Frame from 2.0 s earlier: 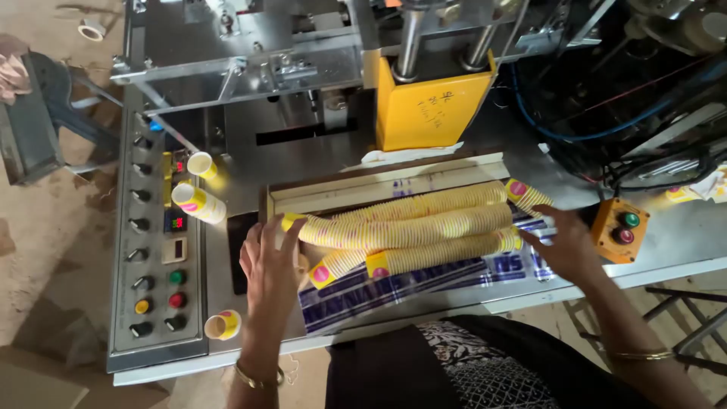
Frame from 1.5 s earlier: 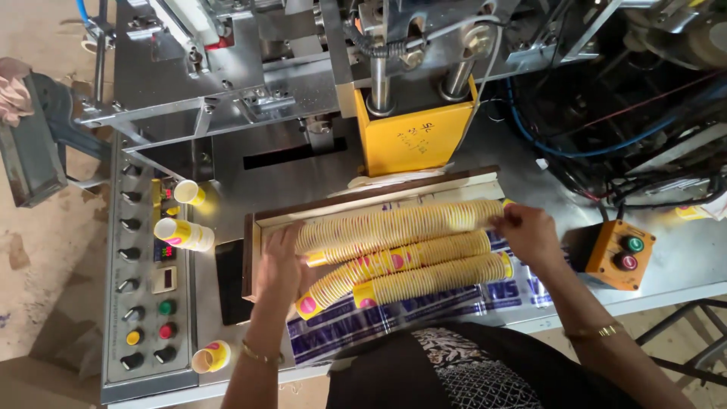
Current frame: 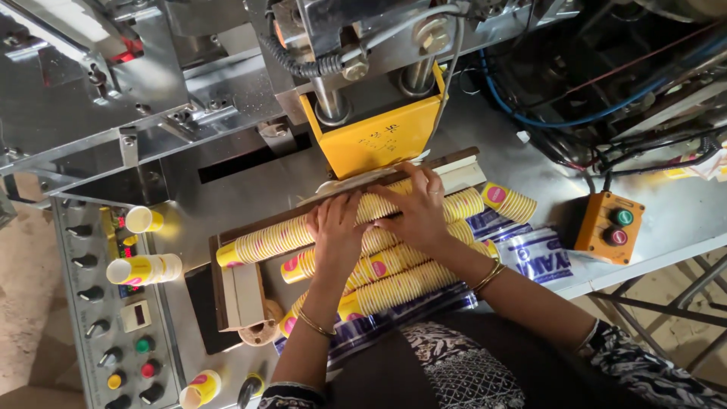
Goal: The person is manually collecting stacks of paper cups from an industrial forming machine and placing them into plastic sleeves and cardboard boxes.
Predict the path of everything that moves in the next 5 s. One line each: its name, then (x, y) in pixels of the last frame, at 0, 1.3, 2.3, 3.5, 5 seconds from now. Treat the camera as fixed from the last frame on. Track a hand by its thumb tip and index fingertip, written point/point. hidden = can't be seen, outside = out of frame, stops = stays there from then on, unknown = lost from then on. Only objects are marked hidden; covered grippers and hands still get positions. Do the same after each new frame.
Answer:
long stack of yellow paper cups: (318, 223) (300, 238) stops
short stack of yellow paper cups: hidden (543, 252) (381, 264) (374, 251) (374, 251)
clear plastic sleeve with blue print: (415, 312) (415, 312) (415, 312) (408, 316) (389, 329)
left hand: (371, 225)/(357, 191) (239, 319)/(222, 317) (348, 253)/(371, 228) (370, 352)/(361, 356) (323, 391)/(339, 384)
right hand: (377, 224)/(375, 190) (536, 275)/(564, 250) (508, 259)/(514, 251) (440, 349)/(442, 328) (402, 347)/(435, 286)

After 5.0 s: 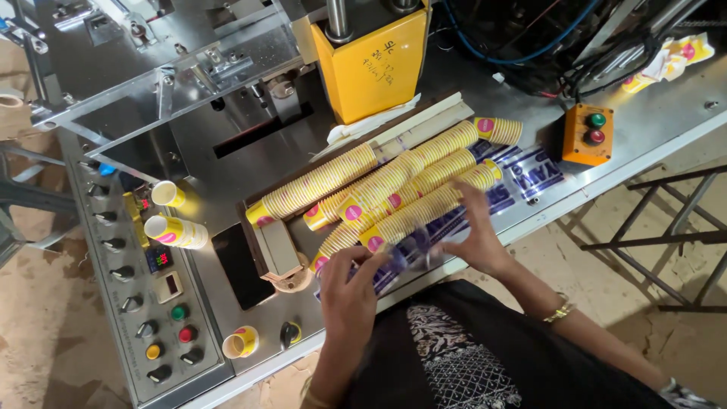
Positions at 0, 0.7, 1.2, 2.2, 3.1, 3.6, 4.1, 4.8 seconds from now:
clear plastic sleeve with blue print: (415, 248) (421, 253) (488, 192) (607, 297) (573, 303) (580, 304) (596, 280) (580, 284)
left hand: (371, 271)/(384, 255) (333, 281)/(334, 267) (324, 264)/(317, 244) (597, 303)/(617, 296) (545, 305)/(541, 298) (556, 306)/(547, 302) (553, 312)/(548, 303) (520, 319)/(517, 310)
right hand: (430, 247)/(449, 181) (499, 221)/(489, 209) (658, 108)/(662, 119) (606, 281)/(601, 272) (625, 275)/(614, 272) (635, 271)/(618, 270) (652, 252)/(641, 247) (665, 254)/(661, 249)

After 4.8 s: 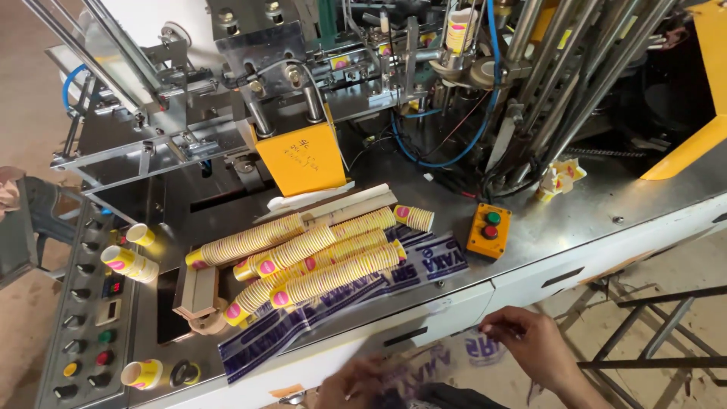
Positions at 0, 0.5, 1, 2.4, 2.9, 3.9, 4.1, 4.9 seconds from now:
clear plastic sleeve with blue print: (437, 358) (424, 363) (437, 340) (397, 331) (403, 342) (364, 304) (362, 301) (349, 327)
left hand: (378, 386)/(380, 377) (341, 360)/(339, 350) (339, 351)/(331, 353) (385, 343)/(370, 329) (392, 342)/(393, 319) (361, 315)/(355, 291) (343, 316)/(334, 286) (334, 313)/(324, 314)
right hand: (487, 329)/(488, 326) (508, 345)/(503, 339) (522, 308)/(514, 310) (419, 331)/(414, 311) (411, 332)/(410, 320) (372, 306)/(367, 276) (371, 312)/(359, 280) (364, 312)/(360, 313)

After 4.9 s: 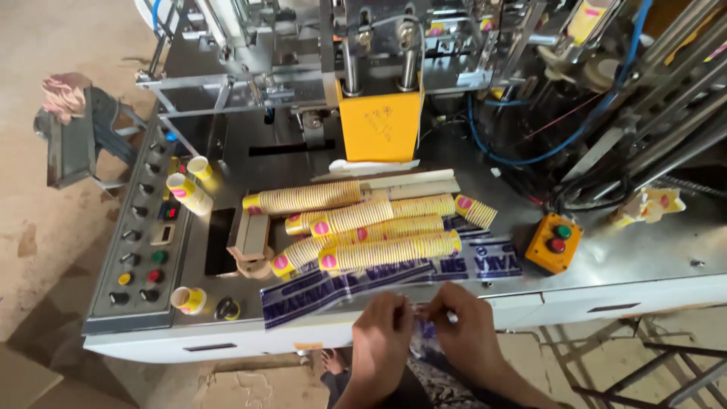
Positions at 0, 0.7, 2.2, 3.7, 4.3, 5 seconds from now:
long stack of yellow paper cups: (302, 198) (302, 198) (313, 265) (515, 349) (480, 320) (498, 351)
clear plastic sleeve with blue print: (423, 324) (438, 307) (357, 259) (540, 229) (492, 283) (522, 365)
left hand: (411, 306)/(401, 305) (393, 312)/(404, 296) (296, 187)/(304, 168) (501, 252)/(458, 198) outside (526, 336)/(513, 330)
right hand: (437, 311)/(434, 311) (468, 267)/(461, 265) (387, 249)/(390, 263) (545, 290)/(560, 294) outside (560, 374)/(571, 381)

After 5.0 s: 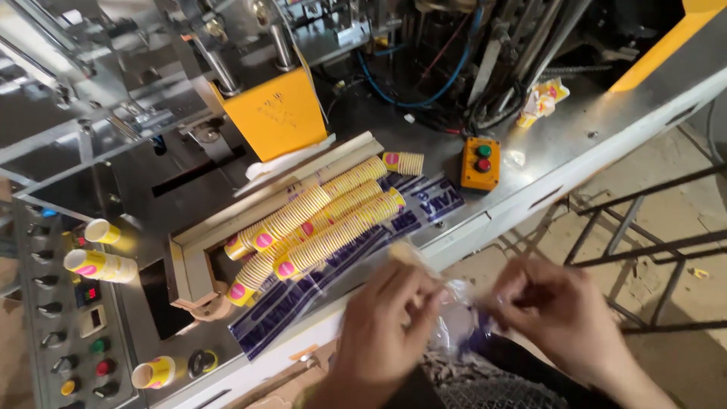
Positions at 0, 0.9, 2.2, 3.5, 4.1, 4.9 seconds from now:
long stack of yellow paper cups: (437, 304) (396, 344) (407, 319) outside hidden hidden
short stack of yellow paper cups: (291, 218) (291, 218) (291, 218) (291, 218) (275, 217) (210, 211)
clear plastic sleeve with blue print: (452, 316) (407, 343) (411, 318) outside hidden hidden
left hand: (442, 294)/(428, 294) (377, 333)/(379, 353) (398, 330)/(394, 330) outside (239, 262)/(226, 237) (194, 236)/(187, 208)
right hand: (489, 305)/(499, 307) (453, 338)/(447, 332) (422, 324)/(416, 303) (290, 301)/(279, 290) (352, 201)/(349, 188) (249, 200)/(243, 193)

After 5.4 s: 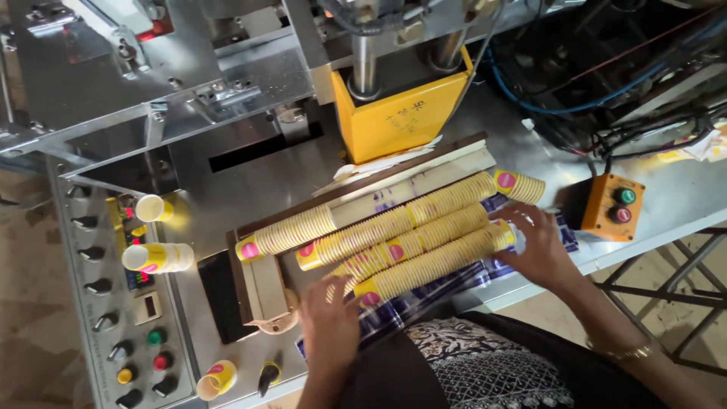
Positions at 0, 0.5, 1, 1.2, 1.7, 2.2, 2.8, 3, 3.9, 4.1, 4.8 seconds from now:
straight stack of yellow paper cups: (434, 266) (445, 223) (391, 196) (393, 191) (360, 201) (371, 210) stops
curved stack of yellow paper cups: (394, 252) (394, 252) (394, 252) (394, 252) (394, 252) (395, 254) (418, 246) (430, 245) stops
small stack of yellow paper cups: hidden hidden hidden hidden (429, 178) (569, 230) (543, 234) (561, 228) (563, 237) stops
clear plastic sleeve with blue print: (432, 295) (432, 295) (432, 295) (432, 295) (432, 295) (432, 295) (432, 295) (432, 295) (431, 281) (437, 287) (433, 274)
left hand: (364, 299)/(356, 279) (367, 252)/(382, 209) (340, 218)/(338, 196) (386, 213)/(375, 185) (392, 207)/(377, 181) (349, 291)/(344, 275) (346, 286)/(350, 258) (389, 249)/(387, 227) (413, 332)/(412, 306) (437, 339)/(421, 297) (371, 317)/(368, 291)
right hand: (489, 244)/(495, 217) (499, 221)/(501, 186) (413, 206)/(412, 172) (397, 210)/(397, 177) (418, 201)/(419, 166) (546, 243)/(566, 217) (494, 247)/(498, 213) (516, 232)/(532, 207) (472, 307)/(465, 298) (467, 303)/(480, 294) (483, 244)/(486, 240)

